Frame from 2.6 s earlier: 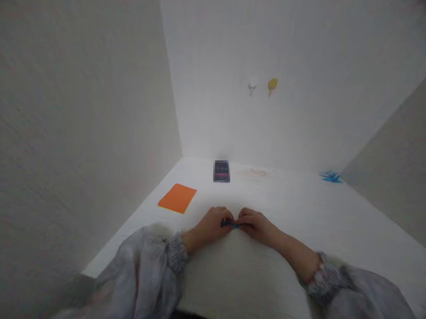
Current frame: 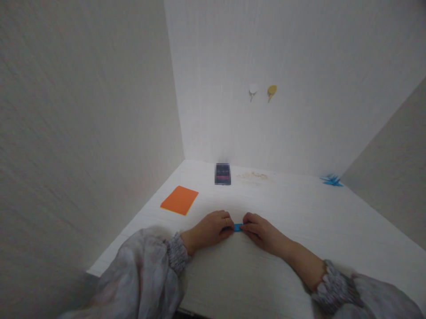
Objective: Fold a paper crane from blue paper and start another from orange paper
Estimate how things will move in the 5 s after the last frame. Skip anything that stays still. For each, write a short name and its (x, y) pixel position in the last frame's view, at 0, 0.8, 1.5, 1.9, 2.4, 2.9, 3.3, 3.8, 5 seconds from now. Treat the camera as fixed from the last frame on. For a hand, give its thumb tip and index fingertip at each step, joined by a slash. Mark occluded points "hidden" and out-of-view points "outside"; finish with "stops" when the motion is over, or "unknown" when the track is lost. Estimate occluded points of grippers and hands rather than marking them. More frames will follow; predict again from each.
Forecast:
left hand: (233, 231)/(235, 230) (234, 237)/(233, 237) (223, 237)/(235, 230) (229, 237)/(235, 235) (228, 234)/(233, 233) (227, 235)/(234, 234) (228, 237)/(237, 231) (226, 235)/(231, 230) (226, 233)/(226, 232)
right hand: (245, 230)/(240, 233) (247, 234)/(243, 239) (246, 232)/(246, 240) (252, 236)/(242, 235) (240, 234)/(234, 234) (240, 235)/(235, 235) (241, 235)/(235, 234) (244, 235)/(238, 236) (249, 235)/(240, 237)

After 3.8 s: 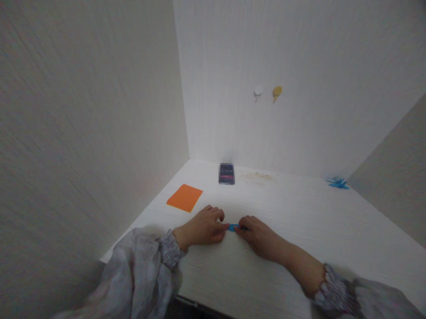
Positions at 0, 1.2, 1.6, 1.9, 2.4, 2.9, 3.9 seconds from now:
left hand: (224, 233)/(229, 228) (224, 231)/(225, 230) (230, 236)/(233, 231) (229, 235)/(232, 230) (229, 236)/(234, 230) (231, 232)/(233, 230) (232, 227)/(234, 224)
right hand: (241, 234)/(236, 235) (246, 235)/(237, 235) (247, 237)/(235, 235) (252, 235)/(241, 235) (261, 231)/(251, 228) (251, 233)/(244, 231) (242, 224)/(236, 224)

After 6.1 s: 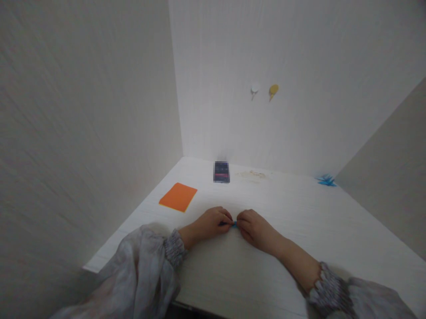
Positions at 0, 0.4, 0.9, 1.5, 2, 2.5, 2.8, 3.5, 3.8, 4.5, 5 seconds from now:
left hand: (230, 227)/(236, 227) (229, 225)/(241, 216) (231, 223)/(241, 212) (232, 228)/(237, 219) (232, 229)/(233, 226) (232, 230)/(234, 230) (231, 231)/(235, 231) (232, 231)/(237, 233) (230, 231)/(234, 231) (232, 236)/(237, 233) (231, 238)/(240, 232)
right hand: (240, 227)/(236, 228) (239, 221)/(236, 224) (239, 222)/(237, 225) (239, 225)/(233, 222) (238, 226)/(233, 226) (239, 228)/(236, 228) (242, 228)/(237, 230) (243, 229)/(234, 228) (240, 230)/(231, 229) (245, 232)/(234, 232) (250, 236)/(236, 230)

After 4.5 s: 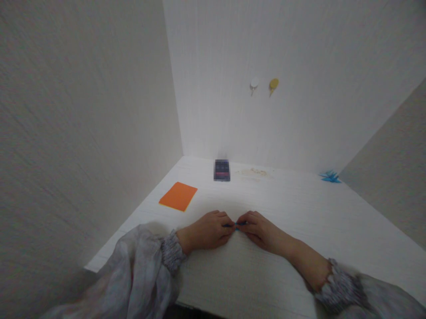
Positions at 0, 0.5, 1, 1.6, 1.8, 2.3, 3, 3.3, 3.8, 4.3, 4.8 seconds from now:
right hand: (245, 232)/(235, 232) (251, 235)/(237, 230) (249, 231)/(238, 229) (245, 230)/(237, 228) (245, 229)/(237, 228) (244, 231)/(237, 232) (254, 237)/(241, 234) (254, 238)/(238, 228) (250, 235)/(240, 230) (253, 231)/(242, 227) (255, 228)/(244, 219)

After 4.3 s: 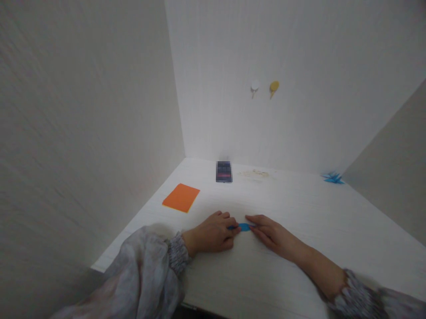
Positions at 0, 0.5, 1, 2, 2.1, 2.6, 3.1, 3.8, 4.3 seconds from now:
right hand: (256, 232)/(246, 228) (258, 230)/(247, 221) (259, 229)/(249, 225) (251, 240)/(239, 235) stops

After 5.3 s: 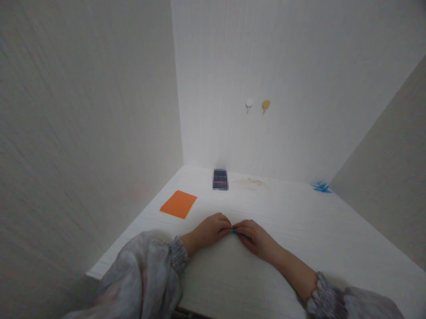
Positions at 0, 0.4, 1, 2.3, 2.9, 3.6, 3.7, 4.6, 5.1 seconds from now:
folded blue origami paper: (234, 231) (238, 217) (234, 217) (236, 221) (235, 226) (235, 227) (236, 227) (234, 226) (234, 229)
left hand: (232, 231)/(235, 232) (230, 214)/(224, 209) (236, 218)/(231, 213) (236, 222)/(235, 215) (237, 224)/(234, 220) (235, 225)/(234, 223) (235, 225)/(234, 223) (235, 225)/(229, 216) (236, 225)/(224, 214)
right hand: (239, 237)/(231, 234) (244, 220)/(238, 218) (238, 220)/(234, 220) (238, 221)/(240, 215) (238, 225)/(239, 222) (239, 226)/(239, 226) (239, 226)/(239, 226) (236, 224)/(240, 218) (237, 225)/(243, 217)

